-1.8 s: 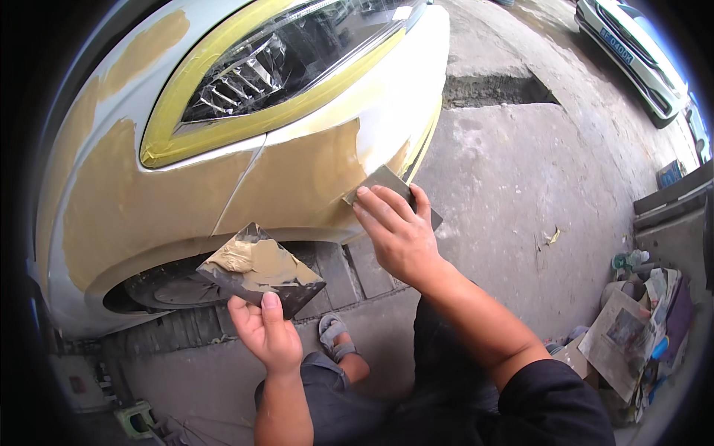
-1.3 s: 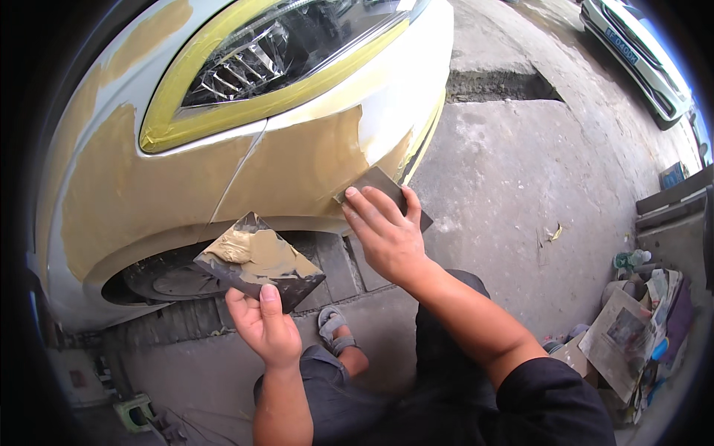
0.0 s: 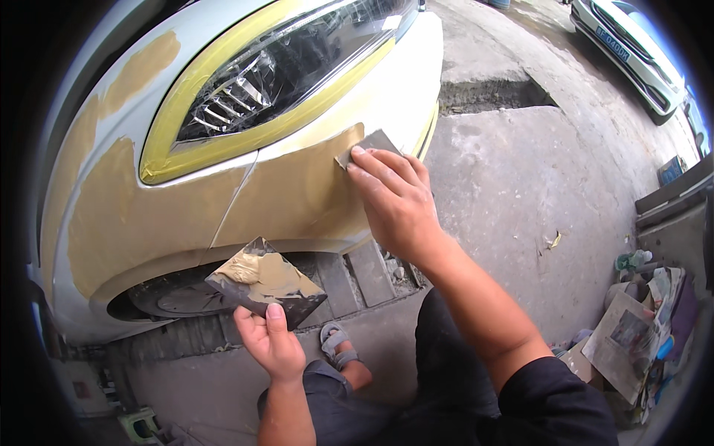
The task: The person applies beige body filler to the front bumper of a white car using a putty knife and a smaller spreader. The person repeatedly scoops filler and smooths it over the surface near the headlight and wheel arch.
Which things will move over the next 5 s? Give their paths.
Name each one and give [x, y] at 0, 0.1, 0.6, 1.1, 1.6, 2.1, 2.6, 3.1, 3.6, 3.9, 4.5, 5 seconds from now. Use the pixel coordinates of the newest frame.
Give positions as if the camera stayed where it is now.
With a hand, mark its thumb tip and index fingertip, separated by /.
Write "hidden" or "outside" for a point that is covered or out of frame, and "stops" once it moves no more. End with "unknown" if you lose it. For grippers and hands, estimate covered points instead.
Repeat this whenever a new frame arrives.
wide putty knife loaded with beige filler: [266, 283] [269, 281] [269, 281] [268, 282] [272, 281] [272, 284] [300, 276] [264, 286] [262, 284] [262, 284] [266, 281] [274, 285]
small flat metal spreader: [377, 158] [389, 159] [394, 204] [389, 172] [385, 141] [393, 159] [355, 269] [385, 126] [381, 161] [347, 178] [380, 194] [387, 136]
left hand: [274, 310]/[259, 287] [275, 308]/[261, 283] [275, 304]/[261, 284] [273, 307]/[258, 284] [276, 307]/[261, 284] [277, 311]/[263, 286] [296, 297]/[288, 271] [264, 308]/[253, 282] [263, 308]/[252, 279] [264, 307]/[252, 278] [268, 304]/[257, 277] [276, 309]/[262, 280]
right hand: [370, 184]/[353, 165] [379, 185]/[364, 164] [383, 233]/[366, 214] [379, 199]/[361, 182] [378, 170]/[368, 155] [385, 181]/[375, 166] [382, 301]/[363, 285] [385, 146]/[380, 118] [371, 193]/[360, 164] [335, 217]/[319, 190] [366, 220]/[349, 202] [388, 170]/[371, 147]

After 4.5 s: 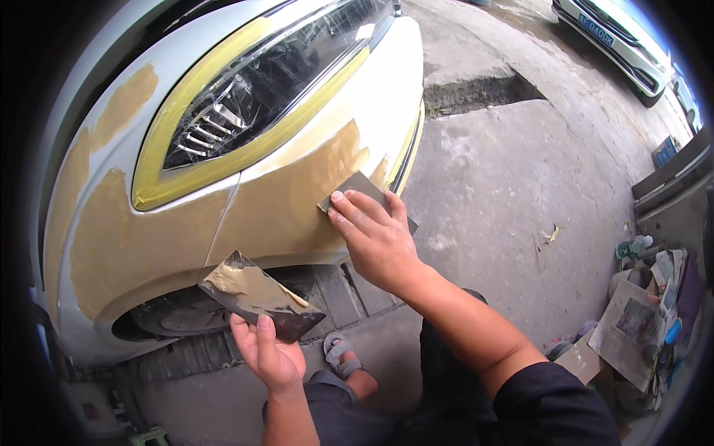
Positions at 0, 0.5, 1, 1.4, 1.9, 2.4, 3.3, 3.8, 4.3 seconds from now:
wide putty knife loaded with beige filler: [260, 297] [267, 300] [273, 294] [270, 293] [267, 300] [268, 299] [268, 297] [278, 296] [276, 295]
small flat metal spreader: [366, 204] [367, 146] [387, 155] [397, 191] [388, 195] [383, 185] [369, 191] [375, 182] [374, 194]
left hand: [263, 319]/[251, 293] [270, 323]/[256, 296] [275, 318]/[261, 291] [271, 314]/[257, 288] [269, 323]/[256, 298] [270, 322]/[258, 298] [270, 320]/[259, 294] [278, 317]/[266, 290] [276, 317]/[263, 289]
right hand: [354, 231]/[336, 215] [371, 179]/[352, 159] [386, 186]/[369, 166] [388, 222]/[366, 203] [377, 225]/[361, 208] [379, 213]/[364, 200] [367, 219]/[351, 197] [372, 209]/[360, 187] [369, 217]/[361, 197]

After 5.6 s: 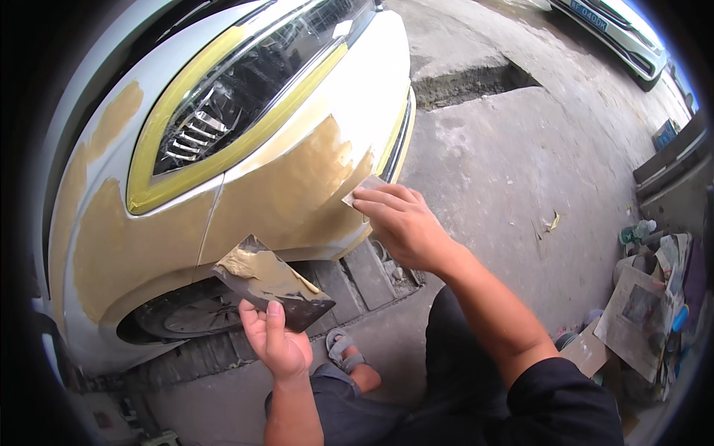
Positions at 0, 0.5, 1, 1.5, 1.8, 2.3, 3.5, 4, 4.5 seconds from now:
wide putty knife loaded with beige filler: [272, 283] [276, 275] [251, 273] [248, 265] [248, 264] [249, 266] [242, 270] stops
small flat metal spreader: [373, 196] [361, 245] [343, 155] [273, 159] [276, 163] [264, 166] [278, 183] [292, 144] [286, 147]
left hand: [273, 306]/[261, 281] [282, 298]/[271, 285] [263, 302]/[250, 288] [253, 291]/[243, 278] [255, 292]/[245, 276] [256, 294]/[244, 277] [249, 298]/[237, 280] stops
right hand: [375, 222]/[355, 202] [378, 279]/[359, 266] [357, 194]/[331, 172] [289, 195]/[272, 171] [294, 198]/[279, 174] [280, 205]/[266, 177] [284, 226]/[262, 188] [302, 182]/[282, 158] [305, 182]/[282, 165]

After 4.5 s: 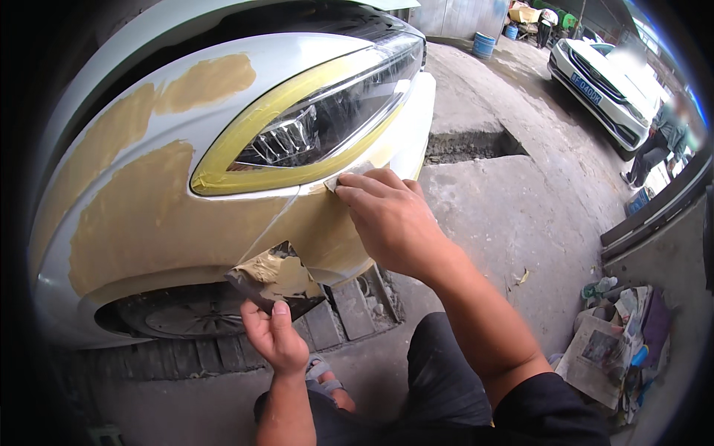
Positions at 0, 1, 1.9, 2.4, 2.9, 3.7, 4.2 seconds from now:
small flat metal spreader: [353, 180] [404, 182] [402, 173] [417, 172] [438, 182] [406, 162] [413, 160]
right hand: [363, 213]/[344, 194] [396, 205]/[382, 190] [397, 195]/[387, 181] [414, 196]/[405, 182] [442, 192]/[434, 177] [420, 183]/[396, 169] [426, 180]/[400, 165]

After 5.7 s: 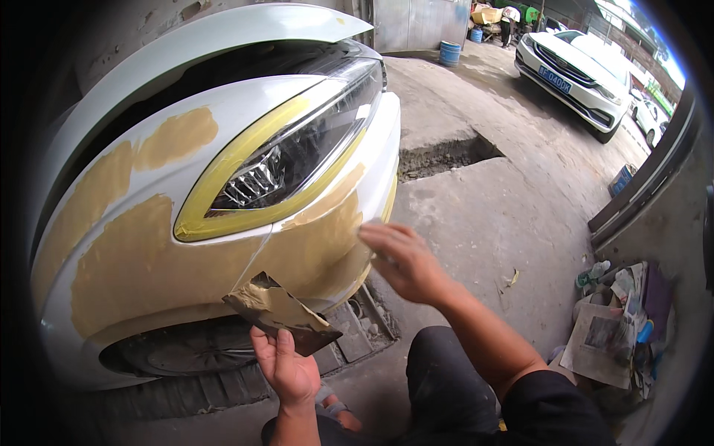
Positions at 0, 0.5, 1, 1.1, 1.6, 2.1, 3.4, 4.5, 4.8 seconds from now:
wide putty knife loaded with beige filler: [279, 313] [273, 314] [262, 314] [256, 315] [257, 320] [255, 318] [254, 318] [257, 316] [260, 316]
small flat metal spreader: [374, 239] [358, 185] [312, 227] [304, 230] [319, 327] [340, 253] [346, 230] [352, 209] [324, 234]
left hand: [282, 333]/[270, 310] [275, 334]/[263, 312] [265, 334]/[251, 311] [260, 336]/[246, 313] [256, 341]/[243, 315] [258, 340]/[243, 315] [257, 341]/[242, 315] [260, 337]/[247, 311] [261, 337]/[249, 311]
right hand: [376, 261]/[361, 236] [362, 197]/[355, 180] [313, 251]/[309, 223] [302, 257]/[300, 226] [336, 360]/[310, 338] [353, 287]/[332, 269] [354, 262]/[332, 247] [354, 236]/[344, 209] [331, 263]/[323, 235]

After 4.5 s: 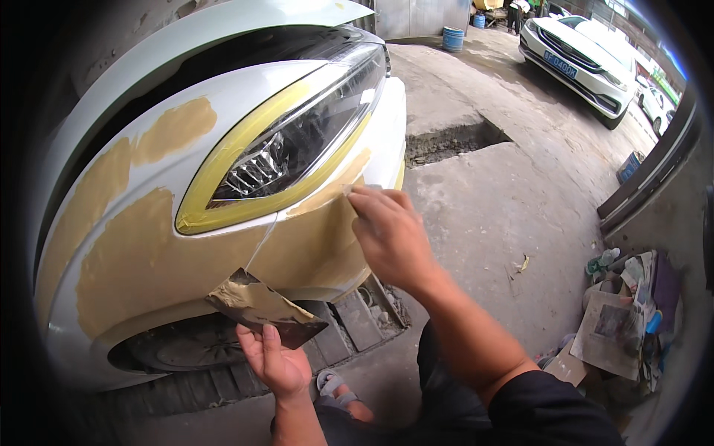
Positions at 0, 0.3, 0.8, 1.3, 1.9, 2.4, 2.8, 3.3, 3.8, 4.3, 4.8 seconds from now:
wide putty knife loaded with beige filler: [264, 308] [267, 308] [266, 310] [269, 310] [269, 308] [268, 310] [270, 310] [273, 307] [276, 304] [293, 297] [285, 293]
small flat metal spreader: [359, 195] [331, 221] [347, 208] [353, 203] [336, 213] [365, 198] [372, 190] [375, 164] [380, 159] [344, 301] [368, 290]
right hand: [361, 222]/[351, 195] [339, 251]/[329, 222] [343, 245]/[330, 222] [347, 240]/[337, 218] [342, 250]/[330, 215] [353, 230]/[346, 204] [362, 226]/[356, 198] [381, 182]/[368, 163] [387, 173]/[375, 157] [376, 318]/[353, 296] [376, 318]/[355, 310]

